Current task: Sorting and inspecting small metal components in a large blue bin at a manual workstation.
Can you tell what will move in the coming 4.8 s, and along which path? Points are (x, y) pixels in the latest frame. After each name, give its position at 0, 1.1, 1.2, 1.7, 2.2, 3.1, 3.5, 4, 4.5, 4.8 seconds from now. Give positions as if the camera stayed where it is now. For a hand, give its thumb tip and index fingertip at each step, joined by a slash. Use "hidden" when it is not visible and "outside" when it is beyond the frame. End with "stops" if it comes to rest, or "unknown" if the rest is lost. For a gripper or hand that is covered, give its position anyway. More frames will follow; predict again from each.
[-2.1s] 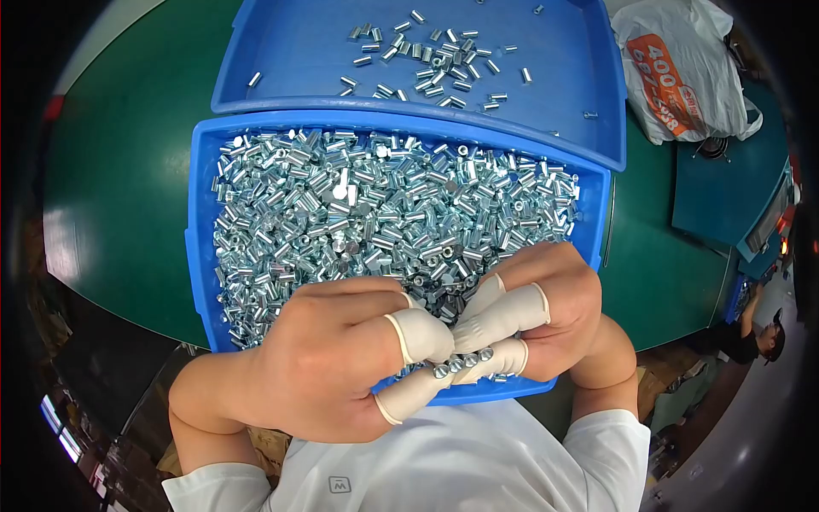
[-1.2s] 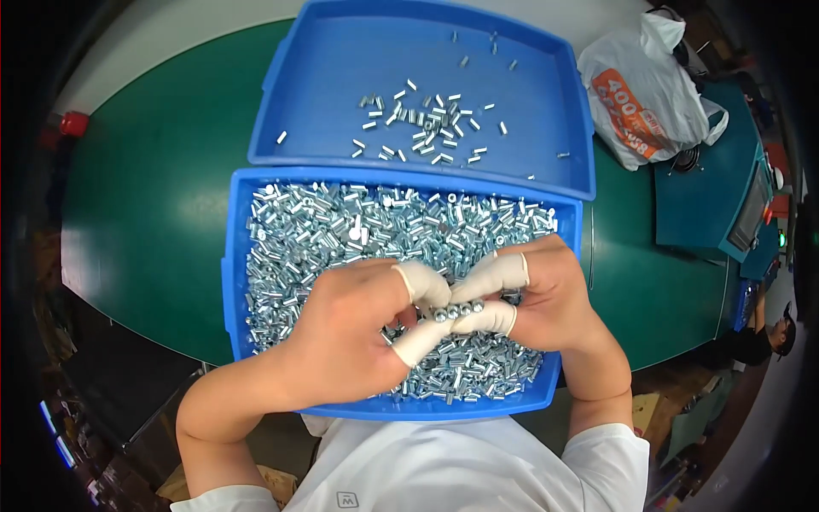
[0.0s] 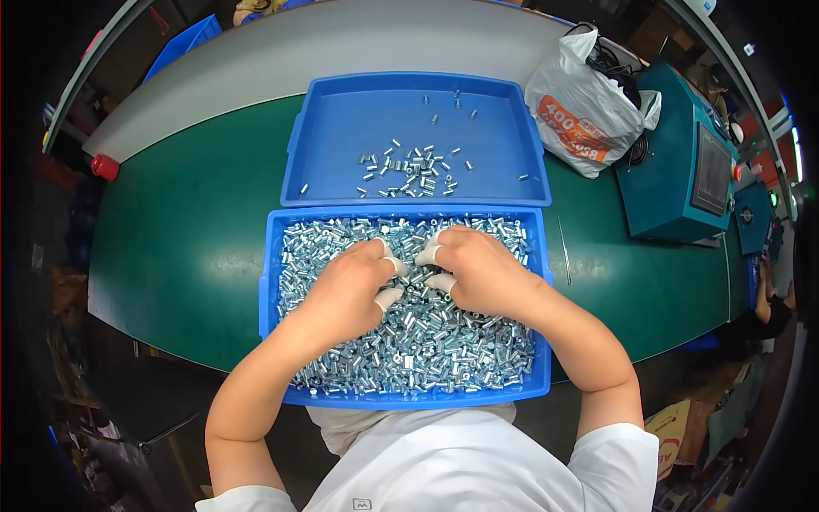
bunch of small silver metal sleeves: hidden (445, 264) (446, 264) (437, 270) (433, 269) (433, 269) (423, 267) (427, 248) (424, 256) (421, 261)
left hand: (391, 293)/(399, 270) (385, 291)/(388, 276) (384, 292)/(387, 277) (373, 296)/(383, 282) (370, 291)/(375, 272) (388, 292)/(366, 280) (353, 283)/(362, 272) (384, 293)/(369, 283) (373, 290)/(372, 283) (366, 293)/(366, 284)
right hand: (436, 281)/(426, 263) (431, 281)/(437, 262) (430, 280)/(437, 262) (422, 280)/(418, 265) (427, 275)/(425, 262) (414, 280)/(428, 267) (410, 279)/(411, 264) (405, 259)/(416, 250) (404, 266)/(408, 256) (409, 266)/(407, 251)

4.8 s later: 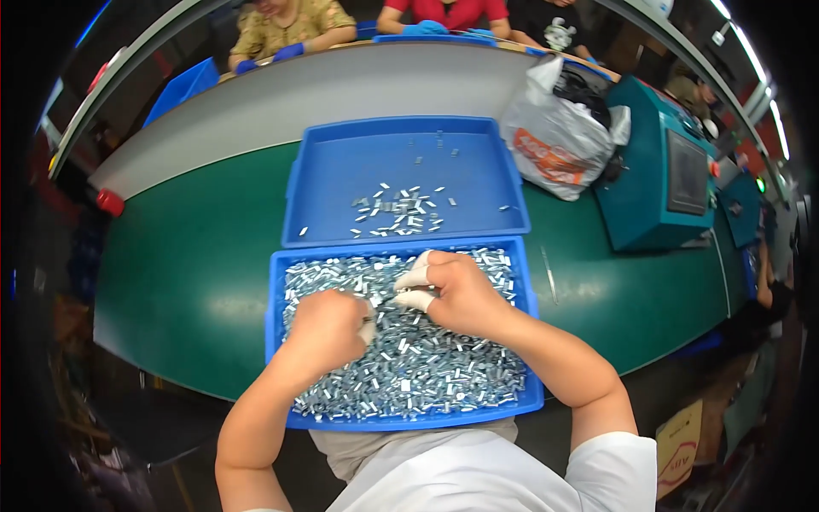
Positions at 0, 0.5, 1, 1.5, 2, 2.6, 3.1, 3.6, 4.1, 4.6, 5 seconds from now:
bunch of small silver metal sleeves: (414, 294) (411, 303) (414, 323) (424, 352) (431, 355) (431, 357) (430, 361) (424, 363) (429, 316) hidden hidden
left hand: (366, 326)/(366, 317) (401, 312)/(403, 295) (406, 333)/(404, 314) (413, 361)/(409, 337) (418, 368)/(415, 342) (418, 370)/(416, 346) (417, 374)/(414, 351) (415, 373)/(411, 350) (420, 328)/(413, 312) (378, 227)/(378, 207) (384, 317)/(388, 292)
right hand: (403, 299)/(400, 285) (414, 313)/(404, 301) (421, 330)/(411, 315) (429, 362)/(425, 344) (434, 365)/(426, 346) (433, 364)/(428, 350) (434, 365)/(428, 351) (432, 369)/(422, 350) (429, 325)/(426, 309) (433, 225)/(433, 204) (436, 304)/(430, 290)

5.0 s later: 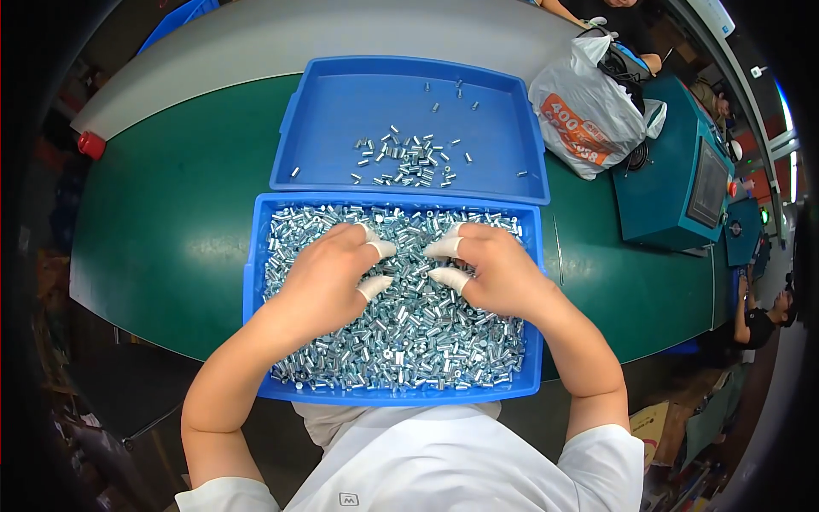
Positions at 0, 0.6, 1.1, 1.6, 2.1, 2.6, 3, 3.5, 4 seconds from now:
bunch of small silver metal sleeves: hidden hidden hidden (432, 256) (419, 270) (419, 268) (419, 273) hidden hidden
left hand: (379, 278)/(386, 250) (388, 282)/(390, 270) (346, 266)/(360, 250) (330, 302)/(337, 294) (310, 313)/(333, 304) (318, 305)/(353, 301) (323, 312)/(350, 309) (331, 311)/(344, 306) (316, 319)/(319, 307)
right hand: (439, 268)/(434, 252) (439, 271)/(436, 261) (426, 264)/(426, 258) (419, 266)/(421, 255) (408, 278)/(405, 268) (406, 281)/(406, 268) (410, 288)/(415, 271) (413, 283)/(409, 269) (412, 284)/(408, 273)

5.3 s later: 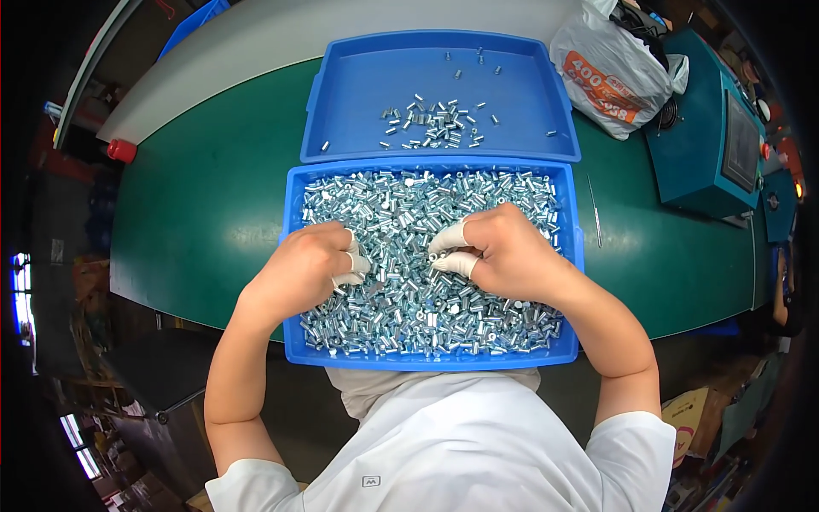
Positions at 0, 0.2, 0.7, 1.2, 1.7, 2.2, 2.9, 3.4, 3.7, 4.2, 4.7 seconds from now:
bunch of small silver metal sleeves: (438, 256) (444, 261) (447, 243) (440, 266) (450, 280) (454, 286) (455, 283) (455, 285) (455, 286) (449, 291) (457, 300)
left hand: (344, 274)/(357, 267) (369, 273)/(376, 258) (441, 259)/(449, 227) (433, 275)/(441, 249) (434, 289)/(437, 257) (440, 295)/(444, 271) (440, 292)/(446, 266) (441, 293)/(448, 267) (440, 296)/(448, 273) (437, 295)/(444, 273) (438, 304)/(441, 282)
right hand: (440, 265)/(438, 250) (443, 272)/(440, 258) (452, 253)/(442, 239) (452, 272)/(442, 254) (453, 288)/(445, 266) (458, 293)/(449, 273) (457, 288)/(445, 268) (458, 290)/(447, 269) (456, 294)/(449, 271) (452, 304)/(451, 279) (458, 311)/(451, 284)

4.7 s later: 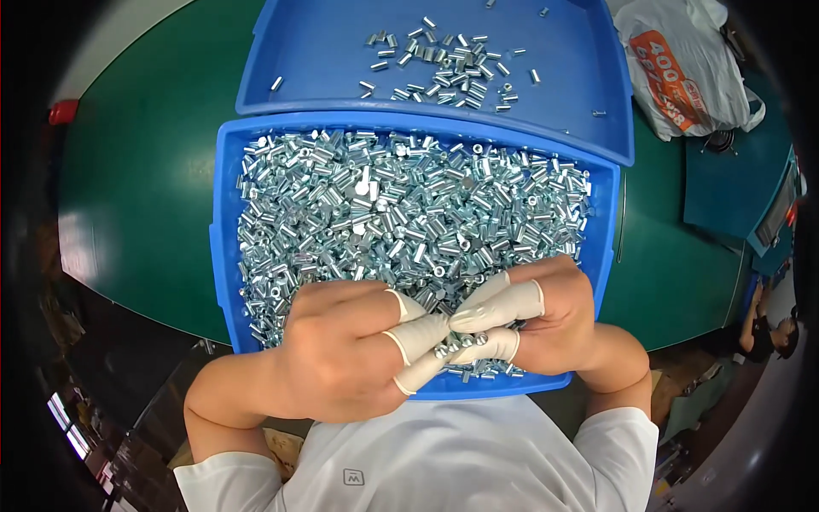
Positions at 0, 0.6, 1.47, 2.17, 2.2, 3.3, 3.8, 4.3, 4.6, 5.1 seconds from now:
bunch of small silver metal sleeves: (461, 344) (469, 350) (469, 366) (472, 369) (471, 369) (460, 292) hidden hidden hidden hidden
small loose pile of silver metal sleeves: (448, 63) (448, 63) (448, 63) (448, 63) (448, 63) (448, 63) (445, 63) (457, 46) (440, 40) (440, 40)
left hand: (433, 340)/(442, 320) (433, 353)/(440, 327) (434, 365)/(435, 343) (441, 369)/(437, 350) (441, 369)/(436, 350) (443, 309)/(452, 287) (406, 69)/(405, 48) (416, 45)/(420, 24) (430, 155)/(439, 123) (435, 228)/(452, 204)
right hand: (460, 356)/(456, 323) (464, 369)/(462, 331) (467, 378)/(459, 341) (472, 384)/(462, 344) (471, 384)/(462, 344) (454, 315)/(453, 284) (475, 77)/(475, 61) (497, 49)/(495, 39) (748, 417)/(686, 405) unknown

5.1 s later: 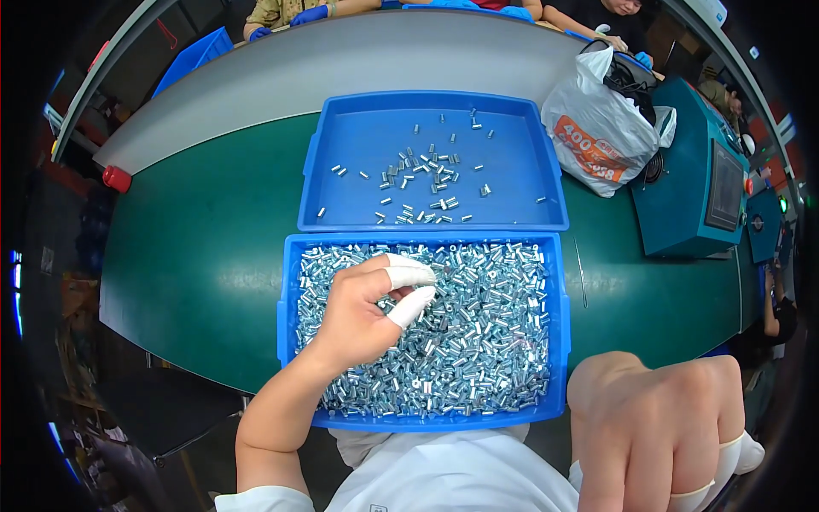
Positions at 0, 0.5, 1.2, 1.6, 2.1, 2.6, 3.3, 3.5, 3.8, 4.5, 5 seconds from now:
left hand: (426, 295)/(433, 278) (418, 297)/(427, 283) (419, 310)/(427, 294) (398, 278)/(407, 260) (393, 309)/(405, 293) (405, 304)/(408, 290) (416, 307)/(410, 291) (411, 297)/(398, 288) (407, 302)/(400, 296) (409, 301)/(412, 288) (403, 319)/(421, 312)

